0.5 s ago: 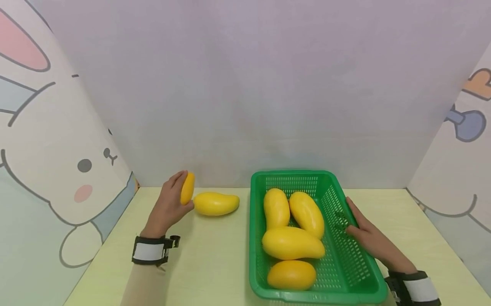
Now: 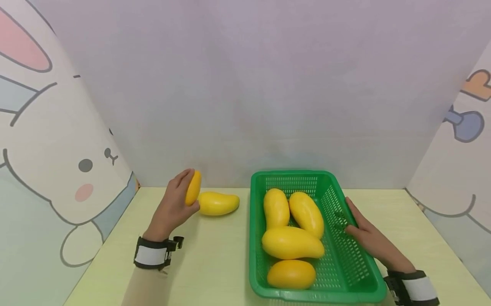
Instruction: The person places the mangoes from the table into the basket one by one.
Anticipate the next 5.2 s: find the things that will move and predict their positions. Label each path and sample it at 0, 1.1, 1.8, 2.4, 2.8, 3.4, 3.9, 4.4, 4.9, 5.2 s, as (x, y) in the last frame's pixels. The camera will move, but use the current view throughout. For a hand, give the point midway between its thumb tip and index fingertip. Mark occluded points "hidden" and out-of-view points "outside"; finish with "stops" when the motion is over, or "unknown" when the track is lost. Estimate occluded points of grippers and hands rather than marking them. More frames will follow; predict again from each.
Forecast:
small orange-yellow mango: (192, 188) (204, 190) (219, 197) (234, 204) (241, 204) (258, 200) (267, 201) (274, 202) (283, 206) (285, 211)
left hand: (199, 185) (213, 192) (227, 197) (243, 205) (249, 204) (267, 203) (275, 202) (283, 204) (291, 208) (293, 214)

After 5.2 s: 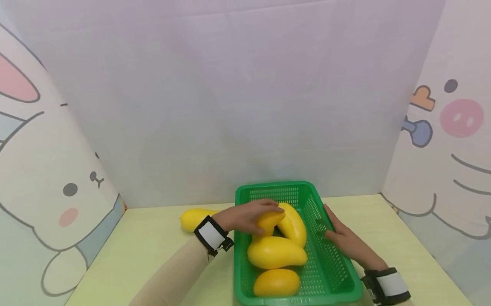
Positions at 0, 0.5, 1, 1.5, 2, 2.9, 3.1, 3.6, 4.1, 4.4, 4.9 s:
left hand: (276, 221) (276, 229) (274, 230) (273, 230) (272, 230) (272, 227) (271, 227) (271, 222) (267, 216) (265, 210) (248, 205)

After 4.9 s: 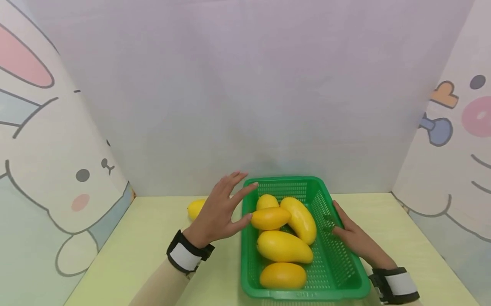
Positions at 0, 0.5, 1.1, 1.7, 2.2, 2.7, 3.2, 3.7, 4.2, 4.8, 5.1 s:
yellow mango: (205, 210) (205, 210) (205, 210) (205, 210) (205, 210) (205, 210) (213, 209) (213, 210) (213, 210) (214, 210) (216, 206)
left hand: (256, 200) (242, 206) (231, 213) (228, 208) (228, 203) (229, 202) (229, 208) (226, 210) (226, 211) (226, 211) (227, 207)

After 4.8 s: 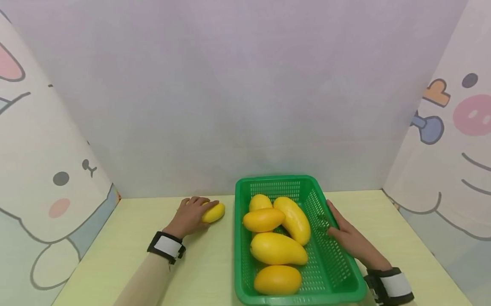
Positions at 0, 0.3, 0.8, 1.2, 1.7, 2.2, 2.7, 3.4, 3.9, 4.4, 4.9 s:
yellow mango: (205, 213) (207, 210) (208, 204) (209, 201) (212, 198) (219, 196) (228, 194) (243, 192) (253, 192) (262, 192) hidden
left hand: (218, 212) (219, 209) (219, 204) (221, 200) (223, 197) (229, 195) (237, 193) (252, 192) (261, 191) (270, 191) unknown

